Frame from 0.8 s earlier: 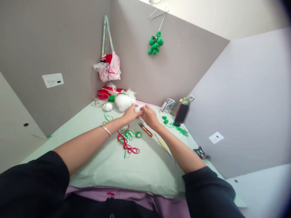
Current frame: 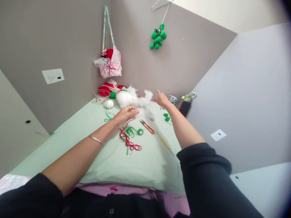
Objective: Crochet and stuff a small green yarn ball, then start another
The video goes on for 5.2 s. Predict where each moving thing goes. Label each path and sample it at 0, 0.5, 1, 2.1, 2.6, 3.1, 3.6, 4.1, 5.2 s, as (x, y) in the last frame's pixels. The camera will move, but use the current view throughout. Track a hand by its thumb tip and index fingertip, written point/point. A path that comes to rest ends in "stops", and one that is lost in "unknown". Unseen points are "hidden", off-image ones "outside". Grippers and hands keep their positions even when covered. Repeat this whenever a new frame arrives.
small green crochet ball: (140, 131) (142, 131) (146, 125) (142, 121) (146, 122) hidden hidden hidden (143, 121)
small tuft of white stuffing: (136, 112) (133, 113) (138, 122) (134, 120) (139, 119) (140, 124) (138, 122) (140, 123) (140, 127)
left hand: (141, 112)/(137, 112) (136, 113)/(136, 111) (146, 125)/(143, 126) (143, 121)/(142, 121) (142, 119)/(141, 115) (143, 123)/(142, 118) (140, 124)/(140, 121) (142, 125)/(140, 122) (144, 120)/(143, 121)
right hand: (152, 97)/(154, 94) (142, 133)/(137, 128) (145, 129)/(141, 123) (145, 123)/(145, 122) (146, 121)/(148, 128) (144, 125)/(145, 130) (139, 127)/(140, 131) (142, 123)/(145, 129) (143, 124)/(146, 128)

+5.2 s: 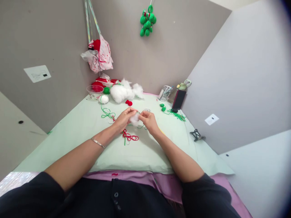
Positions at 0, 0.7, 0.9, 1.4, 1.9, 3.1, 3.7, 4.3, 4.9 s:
small green crochet ball: (138, 113) (137, 114) (138, 114) (136, 115) (136, 115) hidden (135, 118) (137, 114) (135, 113)

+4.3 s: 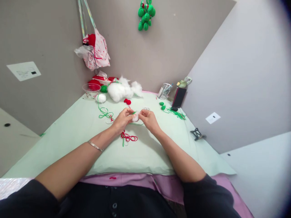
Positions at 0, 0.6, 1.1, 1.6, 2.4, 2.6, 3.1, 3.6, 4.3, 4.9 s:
small tuft of white stuffing: (135, 118) (133, 117) (133, 120) (131, 117) (136, 117) (136, 118) (133, 117) (136, 112) (135, 118) (136, 118)

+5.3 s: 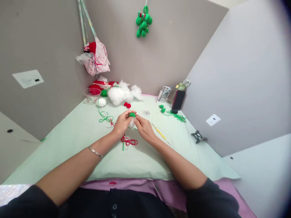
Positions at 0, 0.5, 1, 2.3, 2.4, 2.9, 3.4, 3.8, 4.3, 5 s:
left hand: (136, 118)/(136, 114) (137, 116)/(133, 116) (137, 117)/(134, 115) (133, 118)/(129, 117) (135, 116)/(131, 116) (137, 120)/(130, 117) (137, 117)/(130, 116) (136, 115)/(132, 116) (135, 119)/(134, 116) (139, 117)/(135, 117)

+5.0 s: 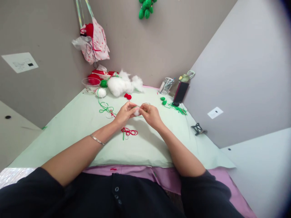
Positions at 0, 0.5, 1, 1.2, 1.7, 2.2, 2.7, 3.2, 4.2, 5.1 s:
right hand: (140, 110)/(140, 113) (136, 112)/(136, 115) (138, 110)/(139, 113) (137, 113)/(137, 115) (138, 108)/(142, 113) (135, 112)/(136, 114) (139, 108)/(141, 113) (137, 114)/(136, 118) (138, 110)/(140, 114) (137, 109)/(140, 113)

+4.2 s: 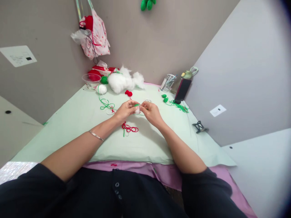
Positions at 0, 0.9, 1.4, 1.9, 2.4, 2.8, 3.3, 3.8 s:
small tuft of white stuffing: (137, 110) (137, 109) (134, 110) (133, 111) (137, 103) stops
right hand: (139, 107)/(140, 111) (138, 106)/(140, 110) (139, 108)/(138, 111) (134, 112)/(135, 113) (139, 105)/(142, 109) (136, 108)/(135, 112) stops

